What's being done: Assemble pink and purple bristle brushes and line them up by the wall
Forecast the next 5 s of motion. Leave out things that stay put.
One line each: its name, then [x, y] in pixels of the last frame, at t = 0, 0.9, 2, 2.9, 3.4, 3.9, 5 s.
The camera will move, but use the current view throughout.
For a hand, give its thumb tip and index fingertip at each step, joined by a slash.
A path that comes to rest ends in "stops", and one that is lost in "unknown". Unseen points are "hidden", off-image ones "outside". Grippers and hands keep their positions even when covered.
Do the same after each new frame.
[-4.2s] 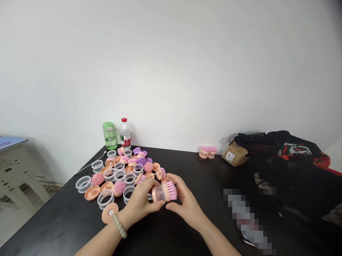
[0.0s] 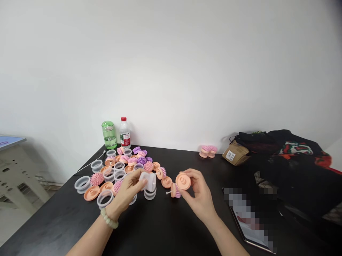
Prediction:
pink bristle brush head: [175, 191] [175, 192] [165, 188] hidden hidden hidden hidden
clear plastic brush cup: [148, 181] [150, 189] hidden hidden hidden hidden hidden
peach round brush cap: [183, 181] [162, 202] [159, 208] hidden hidden [159, 210] [159, 210]
pink bristle brush head: [204, 149] [204, 149] [204, 149] [205, 153] [206, 154] [161, 199] [167, 197]
clear plastic brush cup: [204, 152] [204, 152] [204, 152] [202, 155] [202, 156] hidden [158, 197]
left hand: [148, 180]/[150, 180] [140, 202]/[154, 196] [165, 227]/[173, 192] [168, 206]/[174, 200] [165, 214]/[172, 197] [159, 192]/[167, 181] [163, 197]/[164, 191]
right hand: [180, 188]/[182, 178] [172, 207]/[167, 189] [178, 189]/[174, 175] [196, 153]/[199, 149] [199, 160]/[202, 157] [169, 190]/[165, 181] [164, 207]/[164, 183]

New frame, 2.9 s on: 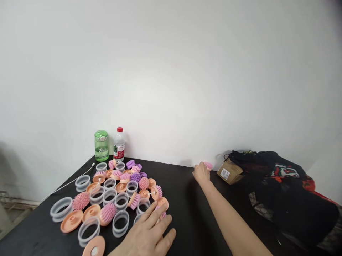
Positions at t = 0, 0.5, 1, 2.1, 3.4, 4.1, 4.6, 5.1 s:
pink bristle brush head: [204, 172] [204, 174] [170, 243] [177, 241] [192, 223] [192, 240] stops
clear plastic brush cup: [201, 174] [200, 175] hidden [168, 243] [163, 229] [167, 238] [170, 239] [175, 246]
peach round brush cap: [199, 175] [197, 175] hidden hidden [148, 219] [169, 228] [170, 231] hidden
left hand: [167, 240]/[174, 231] [162, 250]/[172, 228] [157, 222]/[168, 208] [164, 230]/[164, 222] [155, 220]/[154, 206] [168, 239]/[164, 209] [169, 234]/[157, 222] [165, 238]/[164, 219]
right hand: [192, 170]/[195, 166] [196, 178]/[199, 174] [169, 219]/[164, 207] [163, 242]/[163, 210] [181, 218]/[179, 206] [169, 232]/[169, 206] [165, 239]/[165, 221] unknown

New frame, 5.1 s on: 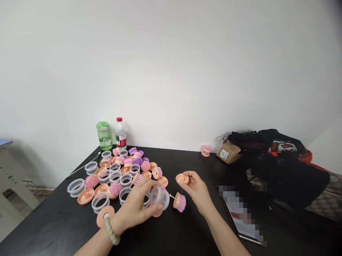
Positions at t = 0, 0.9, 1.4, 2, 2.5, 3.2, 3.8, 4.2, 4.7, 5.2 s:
pink bristle brush head: [180, 202] [173, 200] hidden hidden hidden hidden hidden hidden hidden hidden
clear plastic brush cup: [160, 198] [161, 207] hidden hidden hidden hidden hidden hidden hidden hidden
pink bristle brush head: [206, 148] [206, 148] [206, 148] [207, 147] [197, 158] [161, 194] [167, 195] stops
clear plastic brush cup: [206, 151] [206, 151] [206, 151] hidden hidden hidden [159, 197] stops
peach round brush cap: [205, 154] [205, 154] [205, 154] [202, 157] [200, 158] hidden hidden hidden hidden hidden
left hand: [162, 203]/[161, 190] [163, 215]/[169, 199] [158, 201]/[165, 191] [168, 208]/[174, 193] [168, 213]/[174, 191] [159, 195]/[159, 194] [163, 200]/[162, 196] stops

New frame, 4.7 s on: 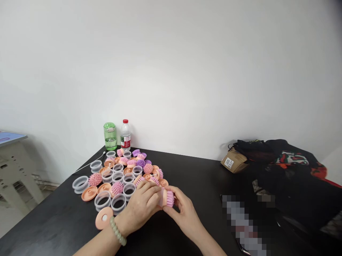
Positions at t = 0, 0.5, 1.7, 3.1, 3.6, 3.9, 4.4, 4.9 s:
pink bristle brush head: [168, 198] [168, 198] [171, 201] [172, 178] [172, 178] [172, 178] [170, 175] [170, 172]
clear plastic brush cup: [161, 197] [160, 197] [162, 200] [162, 199] [154, 191] [160, 208] [161, 199] [157, 193]
peach round brush cap: hidden hidden hidden [169, 198] [180, 192] [186, 190] [175, 187] [168, 186]
left hand: [163, 201]/[163, 200] [164, 202]/[164, 198] [166, 206]/[166, 197] [164, 208]/[163, 194] [153, 181]/[151, 191] [159, 211]/[164, 197] [155, 203]/[162, 200] [156, 196]/[160, 190]
right hand: [165, 205]/[163, 191] [166, 210]/[164, 188] [167, 208]/[165, 195] [165, 205]/[163, 190] [178, 196]/[178, 191] [184, 192]/[186, 187] [172, 195]/[174, 177] [165, 209]/[166, 178]

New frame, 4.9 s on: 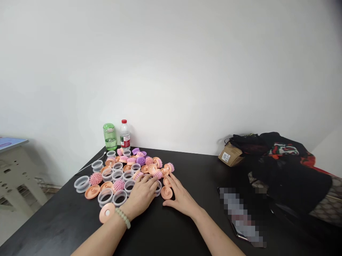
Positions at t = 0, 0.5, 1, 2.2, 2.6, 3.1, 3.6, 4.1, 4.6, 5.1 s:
pink bristle brush head: [169, 168] [169, 168] [169, 168] [169, 168] [169, 168] [169, 168] [169, 168] [169, 168] [173, 167] [174, 183]
clear plastic brush cup: [105, 197] [105, 197] hidden [99, 199] [95, 205] [101, 200] stops
peach cap with white button: [107, 213] hidden hidden [97, 224] [98, 218] stops
left hand: [156, 191]/[160, 185] [155, 194]/[153, 179] [117, 223]/[125, 191] [102, 204]/[96, 200] [92, 204]/[99, 196] [111, 210]/[108, 191] [134, 195]/[135, 183] [159, 182]/[154, 181] [155, 196]/[157, 183] [157, 191]/[162, 175]
right hand: [165, 203]/[165, 174] [167, 196]/[167, 173] [166, 197]/[168, 175] [166, 198]/[169, 177] [167, 199]/[168, 178] [169, 197]/[167, 179] [162, 194]/[159, 184] [177, 173]/[172, 163] [172, 172]/[172, 164] [170, 189]/[170, 175]

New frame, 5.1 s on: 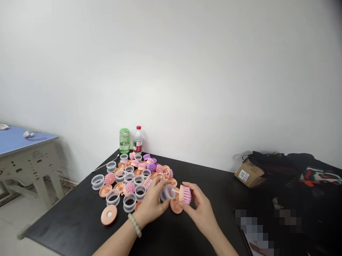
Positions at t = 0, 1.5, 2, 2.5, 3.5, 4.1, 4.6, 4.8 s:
pink bristle brush head: [185, 195] [184, 208] [189, 200] [188, 200] [186, 200] [185, 200] [181, 206] [175, 195]
clear plastic brush cup: [168, 193] [171, 204] [176, 202] [176, 198] [175, 199] [174, 198] [172, 205] [166, 199]
left hand: [167, 200]/[173, 184] [177, 198]/[178, 200] [182, 212]/[182, 195] [177, 202]/[179, 189] [177, 200]/[175, 190] [177, 202]/[173, 190] [174, 211]/[182, 196] [171, 201]/[174, 187]
right hand: [181, 200]/[182, 185] [184, 210]/[178, 204] [182, 201]/[181, 196] [180, 203]/[181, 193] [178, 205]/[182, 191] [178, 208]/[182, 190] [178, 216]/[176, 191] [179, 207]/[180, 189]

